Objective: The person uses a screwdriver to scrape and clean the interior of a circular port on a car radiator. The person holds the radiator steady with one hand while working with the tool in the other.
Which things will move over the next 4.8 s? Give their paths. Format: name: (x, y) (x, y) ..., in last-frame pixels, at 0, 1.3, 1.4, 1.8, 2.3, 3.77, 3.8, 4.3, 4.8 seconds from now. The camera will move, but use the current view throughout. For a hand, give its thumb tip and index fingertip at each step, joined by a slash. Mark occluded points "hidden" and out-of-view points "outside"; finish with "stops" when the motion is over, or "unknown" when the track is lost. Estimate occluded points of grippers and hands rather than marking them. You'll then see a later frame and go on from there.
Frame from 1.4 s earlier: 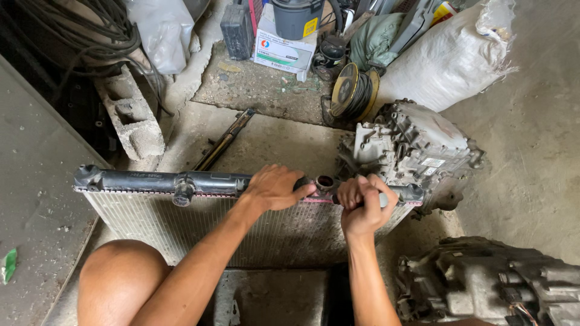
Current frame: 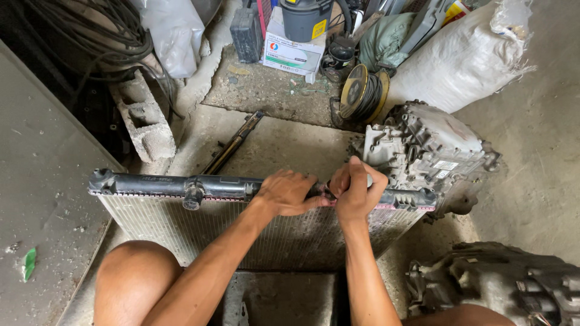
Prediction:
black-handled screwdriver: (349, 185) (345, 184) (346, 184) (349, 191) (344, 220) (336, 206) (337, 206) (346, 183) (344, 157)
left hand: (329, 206)/(309, 185) (328, 205)/(311, 182) (328, 205)/(311, 182) (326, 206)/(310, 183) (318, 210)/(310, 180) (309, 204)/(305, 181) (310, 205)/(305, 180) (316, 210)/(305, 182) (296, 211)/(306, 183)
right hand: (357, 160)/(347, 187) (338, 169)/(337, 186) (338, 170)/(337, 187) (348, 174)/(339, 199) (341, 205)/(333, 223) (328, 191)/(326, 200) (329, 190)/(328, 200) (340, 163)/(336, 180) (337, 136)/(334, 151)

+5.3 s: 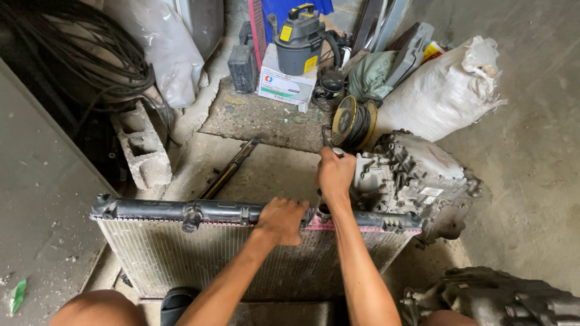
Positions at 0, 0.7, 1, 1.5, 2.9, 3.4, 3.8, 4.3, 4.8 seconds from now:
black-handled screwdriver: (333, 168) (348, 217) (347, 222) (341, 249) (334, 170) (370, 185) (413, 192) hidden hidden
left hand: (293, 236)/(303, 205) (318, 232)/(302, 205) (318, 228)/(301, 205) (312, 233)/(298, 206) (317, 215)/(302, 204) (306, 223)/(305, 203) (281, 235)/(307, 202) (269, 228)/(309, 205) (267, 234)/(311, 209)
right hand: (324, 149)/(323, 165) (344, 202)/(342, 221) (343, 207)/(339, 226) (335, 233)/(339, 250) (324, 149)/(325, 163) (361, 191)/(363, 195) (399, 196)/(411, 200) (415, 209)/(430, 228) (418, 214)/(432, 225)

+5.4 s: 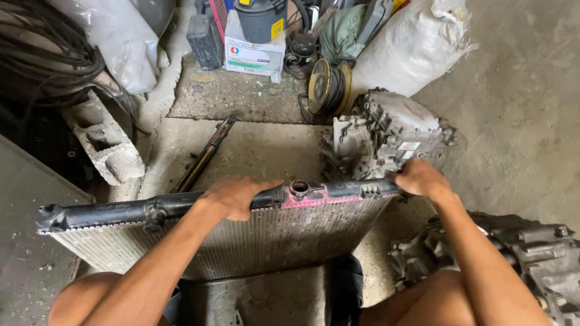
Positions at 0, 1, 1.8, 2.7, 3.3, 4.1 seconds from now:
black-handled screwdriver: hidden (354, 150) (305, 150) (296, 145) (291, 150) (296, 142)
car radiator: (227, 231) (238, 224) (229, 224) (233, 223) (230, 226) (228, 228)
left hand: (241, 213)/(280, 182) (257, 205)/(267, 168) (268, 206)/(267, 169) (285, 185)/(271, 174) (280, 192)/(269, 176) (285, 190)/(272, 183)
right hand: (388, 174)/(404, 182) (344, 154)/(348, 162) (305, 121)/(300, 133) (290, 122)/(288, 142) (283, 131)/(277, 146) (286, 115)/(287, 138)

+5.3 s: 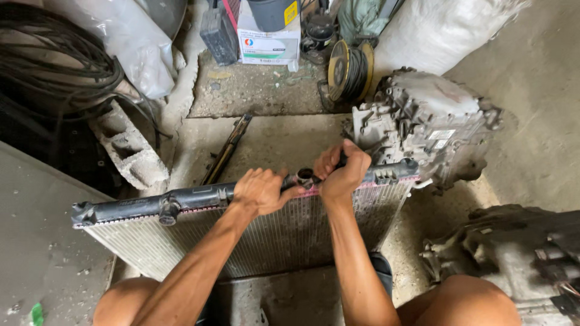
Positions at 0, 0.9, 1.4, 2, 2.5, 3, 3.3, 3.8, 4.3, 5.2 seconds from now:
black-handled screwdriver: (337, 163) (311, 147) (308, 150) (314, 168) (301, 191) (302, 174) (305, 156) (298, 143) (306, 154) (308, 154)
left hand: (304, 191)/(283, 176) (297, 185)/(283, 178) (298, 189)/(281, 181) (300, 195)/(282, 178) (287, 194)/(282, 173) (293, 195)/(280, 178) (296, 191)/(284, 176) (297, 187)/(286, 184) (303, 190)/(288, 182) (307, 187)/(292, 184)
right hand: (351, 144)/(338, 162) (314, 116)/(308, 141) (309, 121)/(307, 146) (309, 150)/(307, 175) (292, 181)/(293, 181) (295, 163)/(295, 161) (300, 134)/(298, 157) (288, 115)/(288, 136) (297, 126)/(297, 149) (303, 117)/(301, 140)

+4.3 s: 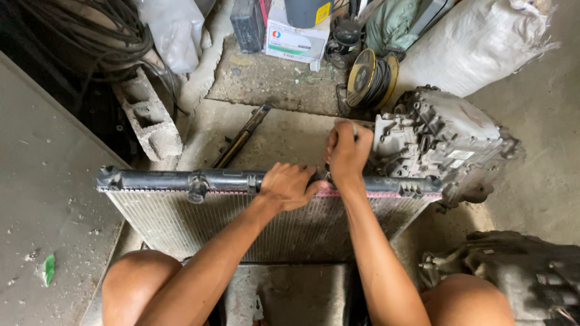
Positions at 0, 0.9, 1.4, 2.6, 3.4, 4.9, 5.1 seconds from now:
black-handled screwdriver: (342, 149) (343, 150) (340, 155) (332, 151) (438, 188) (414, 195) (412, 196)
car radiator: (268, 216) (269, 217) (268, 217) (268, 220) (256, 219) stops
left hand: (326, 185)/(309, 176) (330, 183)/(311, 178) (331, 188)/(311, 177) (336, 189)/(315, 186) (333, 201)/(326, 171) (330, 205)/(323, 176) (331, 205)/(323, 179)
right hand: (338, 122)/(334, 144) (345, 114)/(338, 136) (333, 130)/(330, 154) (324, 126)/(324, 148) (489, 160)/(462, 179) (446, 178)/(421, 198) (448, 183)/(421, 201)

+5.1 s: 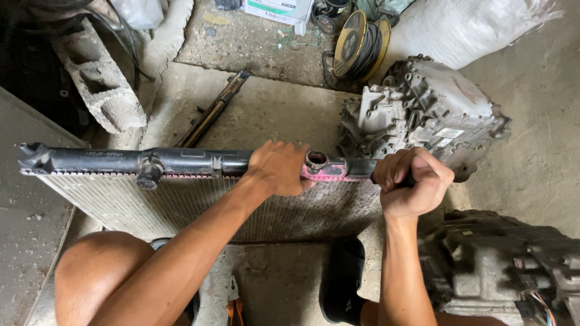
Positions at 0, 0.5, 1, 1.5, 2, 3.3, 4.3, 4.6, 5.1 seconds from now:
black-handled screwdriver: (397, 178) (387, 142) (393, 140) (391, 173) (385, 159) (405, 189) (413, 173) (417, 189) (409, 185)
car radiator: (222, 197) (225, 199) (225, 202) (225, 200) (224, 207) (221, 206) (220, 211) stops
left hand: (308, 185)/(300, 155) (309, 185)/(303, 150) (311, 192)/(303, 158) (308, 187)/(303, 155) (312, 194)/(301, 162) (307, 198)/(300, 166) (312, 206)/(303, 166) (316, 212)/(322, 164) (333, 200)/(329, 196)
right hand: (440, 164)/(407, 183) (413, 114)/(396, 136) (427, 101)/(412, 129) (422, 156)/(397, 178) (417, 130)/(399, 156) (456, 174)/(426, 192) (462, 135)/(445, 157) (492, 158)/(470, 178) (481, 159)/(461, 176)

